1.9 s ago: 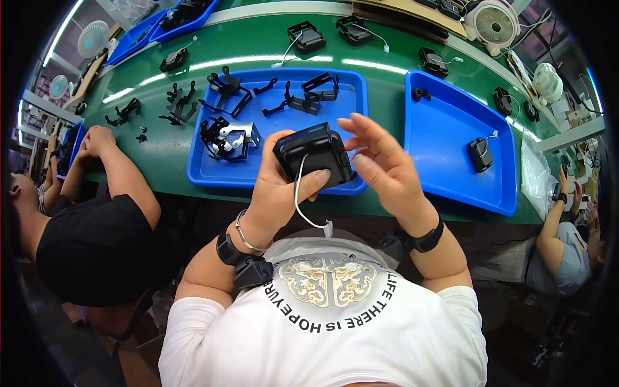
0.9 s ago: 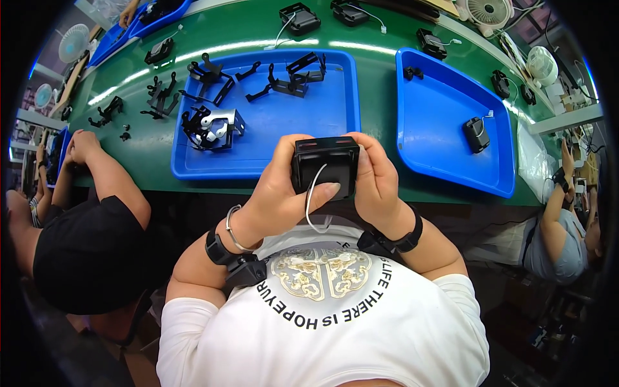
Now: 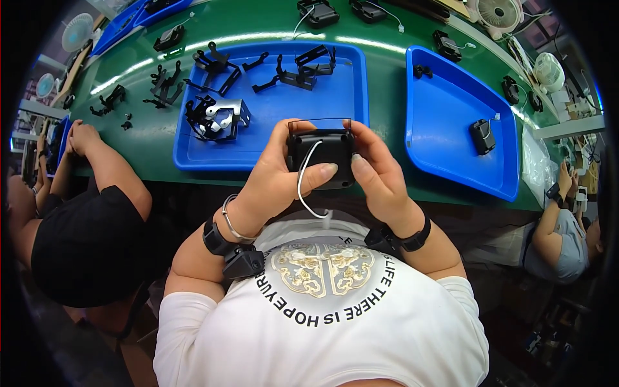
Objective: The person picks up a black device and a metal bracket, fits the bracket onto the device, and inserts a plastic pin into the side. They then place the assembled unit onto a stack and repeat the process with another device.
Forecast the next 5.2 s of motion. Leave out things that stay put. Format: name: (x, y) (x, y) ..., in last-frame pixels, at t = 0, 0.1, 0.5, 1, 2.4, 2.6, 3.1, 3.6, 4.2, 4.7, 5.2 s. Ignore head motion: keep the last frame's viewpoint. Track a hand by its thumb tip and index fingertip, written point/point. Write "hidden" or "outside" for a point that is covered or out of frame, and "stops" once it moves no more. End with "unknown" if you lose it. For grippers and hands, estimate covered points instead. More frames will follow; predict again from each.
black device with bracket and white cable: (320, 158) (323, 156) (347, 147) (343, 145) (341, 140) (347, 137) (360, 125) outside (290, 15) (306, 8) (306, 8)
left hand: (333, 167)/(313, 130) (334, 171)/(314, 131) (303, 143)/(324, 119) (308, 137)/(329, 130) (316, 126)/(335, 120) (325, 122)/(342, 117) (347, 98)/(359, 106) outside outside/(278, 3) (261, 219)/(298, 197) (225, 179)/(265, 157)
right hand: (359, 155)/(344, 125) (359, 156)/(348, 124) (385, 149)/(375, 118) (382, 147)/(370, 115) (382, 146)/(374, 114) (390, 147)/(382, 115) (406, 133)/(401, 102) (409, 178)/(404, 143) (470, 99)/(461, 86) outside outside

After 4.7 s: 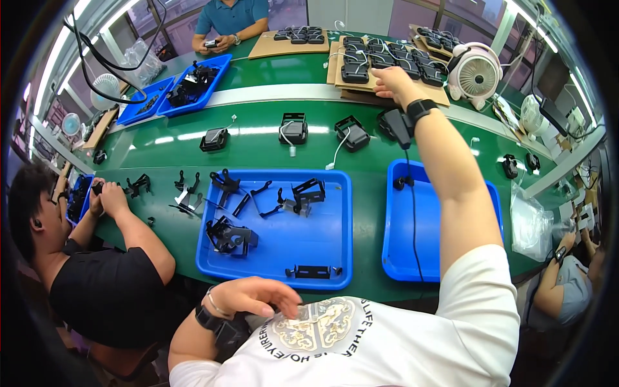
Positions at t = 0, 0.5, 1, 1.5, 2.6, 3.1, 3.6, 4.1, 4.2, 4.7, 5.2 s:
black device with white cable: (355, 73) (349, 71) (269, 181) (299, 284) (259, 280) (286, 280) (296, 283) (293, 266) (285, 263) (275, 265) (279, 272)
black metal bracket: (311, 272) (311, 272) (311, 272) hidden (318, 269) (330, 295) (315, 307) (317, 286) (306, 285) (290, 288) (292, 297)
black plastic knob pin: (338, 271) (338, 271) (338, 271) (338, 271) (338, 271) (338, 271) (338, 271) (338, 271) (338, 271) (338, 271) (335, 258)
left hand: (271, 322)/(299, 306) (245, 288)/(275, 272) (259, 274)/(284, 245) (289, 269)/(304, 256) (240, 276)/(256, 261) (279, 271)/(284, 255) (295, 276)/(291, 256) (291, 271)/(288, 244) (288, 265)/(282, 242) (272, 265)/(267, 246) (279, 272)/(274, 252)
right hand: (369, 67)/(375, 75) (344, 80)/(371, 64) (316, 192)/(310, 123) (304, 298)/(296, 263) (333, 262)/(335, 252) (334, 272)/(326, 267) (332, 277)/(323, 273) (329, 258)/(324, 252) (319, 259)/(313, 253) (345, 258)/(344, 247) (336, 266)/(332, 260)

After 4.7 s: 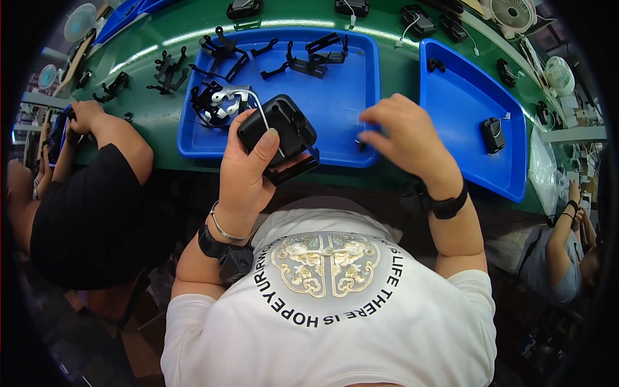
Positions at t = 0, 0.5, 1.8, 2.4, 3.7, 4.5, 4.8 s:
black device with white cable: (277, 131) (284, 141) (304, 153) (312, 152) (308, 138) stops
black metal bracket: (294, 169) (297, 182) (312, 193) (319, 190) hidden hidden hidden
black plastic knob pin: (360, 143) (355, 132) (341, 154) (353, 157) (348, 140) (348, 140) (344, 134)
left hand: (272, 131)/(264, 111) (281, 142)/(274, 120) (313, 157)/(300, 131) (326, 163)/(307, 126) (322, 151)/(300, 115) (326, 154)/(301, 114) (329, 155)/(304, 115)
right hand: (366, 134)/(366, 119) (356, 143)/(352, 132) (344, 165)/(345, 146) (349, 145)/(358, 155) (352, 146)/(352, 137) (355, 139)/(355, 140) (358, 137)/(359, 141)

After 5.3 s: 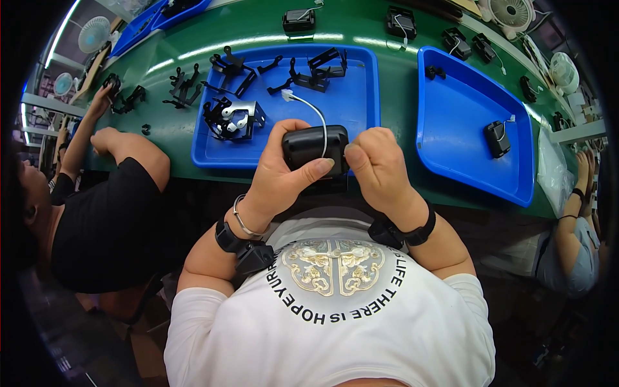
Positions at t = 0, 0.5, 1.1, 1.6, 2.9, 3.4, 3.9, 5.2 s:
black device with white cable: (315, 151) (295, 130) (290, 127) (292, 125) (288, 126) (309, 136) (303, 136) (299, 127)
black metal bracket: hidden (319, 161) (312, 158) (315, 156) (305, 161) (333, 168) (328, 161) (325, 152)
black plastic knob pin: (334, 135) (326, 124) (318, 117) (320, 114) (316, 117) (343, 131) (335, 126) (321, 112)
left hand: (328, 161)/(308, 128) (311, 142)/(285, 116) (300, 134)/(277, 113) (300, 134)/(276, 114) (301, 130)/(278, 111) (314, 147)/(300, 124) (315, 145)/(290, 123) (317, 140)/(291, 118)
right hand: (350, 149)/(354, 151) (356, 178)/(339, 129) (356, 168)/(331, 127) (357, 152)/(337, 115) (343, 175)/(323, 137) (344, 150)/(342, 118) (341, 155)/(337, 122) (338, 168)/(335, 121)

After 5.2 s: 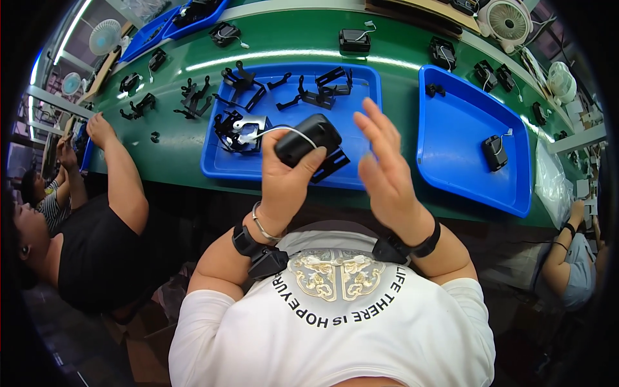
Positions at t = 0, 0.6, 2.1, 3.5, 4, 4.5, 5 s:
black device with white cable: (307, 141) (305, 142) (298, 212) (319, 186) (323, 184) (319, 176) (321, 174)
black metal bracket: (330, 165) (328, 167) (304, 208) (316, 154) (324, 160) (315, 151) (317, 150)
black plastic knob pin: hidden hidden (431, 90) (349, 187) (356, 183) (352, 176) (356, 175)
left hand: (323, 154)/(299, 132) (319, 153)/(293, 132) (290, 217)/(306, 175) (308, 176)/(311, 156) (328, 193)/(318, 156) (327, 184)/(314, 150) (328, 183)/(315, 148)
right hand: (343, 179)/(341, 136) (349, 177)/(350, 130) (434, 92)/(438, 87) (350, 195)/(353, 181) (353, 179)/(361, 188) (357, 178)/(359, 174) (361, 177)/(361, 180)

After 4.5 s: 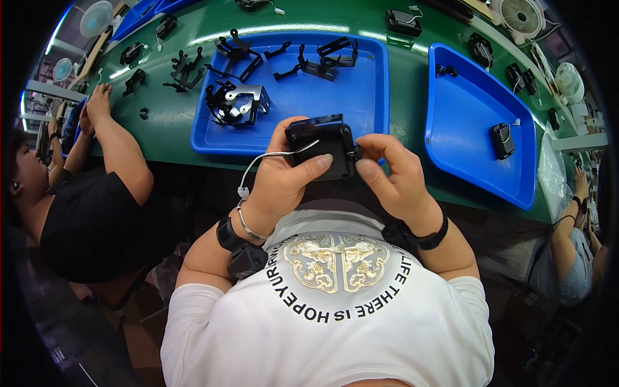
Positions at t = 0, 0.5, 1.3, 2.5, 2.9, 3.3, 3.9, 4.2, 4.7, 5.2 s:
black device with white cable: (320, 151) (322, 148) (324, 145) (326, 143) (308, 128) stops
black metal bracket: (315, 123) (319, 121) (322, 120) (313, 137) (289, 121) stops
black plastic knob pin: (357, 152) (361, 151) (364, 148) (362, 142) (342, 113) stops
left hand: (328, 159)/(314, 122) (330, 159)/(316, 119) (334, 160)/(319, 118) (338, 161)/(322, 125) (325, 145)/(302, 115) (320, 139)/(298, 112) unknown
right hand: (363, 154)/(364, 150) (367, 153)/(366, 156) (372, 146)/(371, 154) (377, 149)/(373, 132) (359, 202)/(348, 139) (354, 175)/(344, 120) (358, 160)/(350, 107) (359, 163)/(347, 110) (363, 161)/(356, 103) (350, 165)/(349, 107)

